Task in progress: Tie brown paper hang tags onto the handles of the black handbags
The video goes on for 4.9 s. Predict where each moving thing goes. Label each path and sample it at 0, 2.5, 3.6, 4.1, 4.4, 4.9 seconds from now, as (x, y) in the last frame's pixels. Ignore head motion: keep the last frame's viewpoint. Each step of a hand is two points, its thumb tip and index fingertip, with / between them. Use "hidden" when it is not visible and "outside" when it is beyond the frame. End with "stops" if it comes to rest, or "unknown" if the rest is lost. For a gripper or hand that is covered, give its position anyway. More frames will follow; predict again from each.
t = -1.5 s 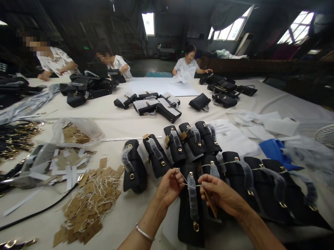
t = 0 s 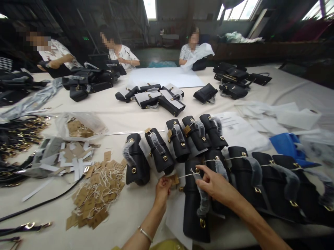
black handbag with wrapped handle: (171, 103) (144, 230) (160, 189) (159, 192) (164, 190) (164, 190)
left hand: (174, 177)/(169, 181) (117, 212)/(121, 214) (142, 166)/(138, 147) (99, 188)/(97, 191) (94, 188)/(95, 192) (102, 191)/(99, 195)
right hand: (198, 178)/(194, 166) (175, 179)/(178, 190) (164, 180)/(170, 188) (158, 182)/(169, 180) unknown

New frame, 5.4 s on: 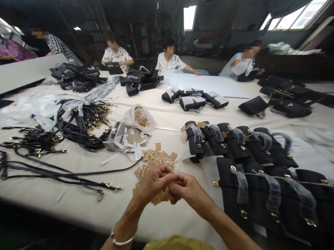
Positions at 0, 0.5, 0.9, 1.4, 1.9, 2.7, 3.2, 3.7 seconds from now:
brown paper hang tag: (166, 189) (183, 202) (204, 213) (242, 235) (268, 221) (258, 208) (260, 194) (235, 163)
left hand: (175, 174)/(171, 177) (194, 188)/(192, 191) (212, 216)/(212, 215) (245, 228)/(237, 225) (237, 183)/(239, 184) (236, 176)/(229, 177) (233, 166)/(226, 169) (225, 154)/(223, 158)
right hand: (167, 185)/(167, 184) (212, 180)/(208, 184) (225, 215)/(218, 226) (273, 217)/(264, 221) (259, 190)/(247, 187) (251, 203)/(240, 192) (258, 194)/(250, 193) (243, 163)/(238, 165)

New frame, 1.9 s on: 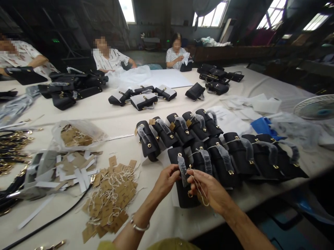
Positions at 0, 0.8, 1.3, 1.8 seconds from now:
brown paper hang tag: (201, 197) (196, 188) (198, 173) (177, 154)
left hand: (181, 171)/(184, 170) (178, 166)/(175, 168) (175, 157)/(172, 162) (168, 148)/(169, 152)
right hand: (193, 172)/(188, 171) (190, 186)/(185, 177) (198, 172)/(193, 174) (181, 151)/(181, 153)

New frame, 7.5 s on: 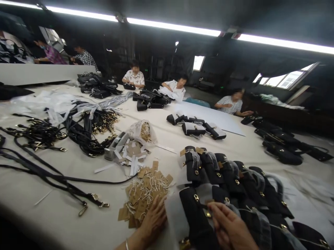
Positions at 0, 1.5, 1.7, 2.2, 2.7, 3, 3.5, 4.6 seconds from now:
brown paper hang tag: hidden (147, 183) (148, 193) (142, 186) (156, 193) (154, 186) (144, 210) (198, 233)
brown paper hang tag: hidden (156, 225) (159, 239) (156, 230) (156, 241) (157, 242) (156, 234) hidden
left hand: (166, 216)/(174, 208) (156, 174)/(151, 178) (156, 175)/(152, 178) (154, 171)/(152, 171) (153, 200)/(154, 198) (147, 185)/(147, 192) (146, 184)/(147, 187) (183, 231)/(190, 205)
right hand: (210, 201)/(208, 206) (155, 183)/(157, 177) (150, 179)/(150, 181) (146, 178)/(147, 181) (169, 166)/(170, 169) (179, 170)/(179, 172) (156, 190)/(159, 190) (190, 216)/(190, 215)

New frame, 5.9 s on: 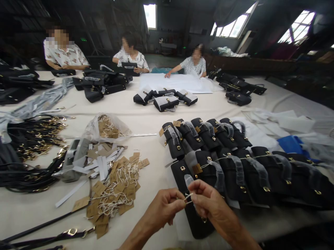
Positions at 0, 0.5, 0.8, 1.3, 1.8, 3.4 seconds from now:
brown paper hang tag: (201, 207) (200, 189) (201, 189) (203, 189) (195, 180) (191, 169)
left hand: (187, 201)/(185, 205) (182, 186)/(182, 191) (190, 180)/(189, 187) (187, 182)/(184, 186) (174, 180)/(171, 175) (176, 179)/(173, 180)
right hand: (191, 194)/(189, 190) (190, 187)/(188, 186) (187, 185)/(187, 190) (197, 174)/(197, 180) (191, 166)/(187, 164) (190, 163)/(191, 162)

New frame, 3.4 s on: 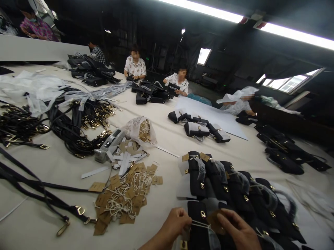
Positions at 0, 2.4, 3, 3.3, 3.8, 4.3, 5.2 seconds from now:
black handbag with wrapped handle: (197, 130) (194, 129) (163, 180) (162, 180) (162, 181) (165, 175) (165, 175)
brown paper hang tag: (157, 181) (157, 181) (157, 181) (151, 166) (151, 161) (158, 178) (176, 186)
right hand: (218, 213)/(217, 211) (201, 117)/(201, 117) (168, 159)/(168, 168) (166, 167)/(168, 168) (164, 179)/(163, 178) (153, 178)/(154, 177) (168, 203)/(163, 184)

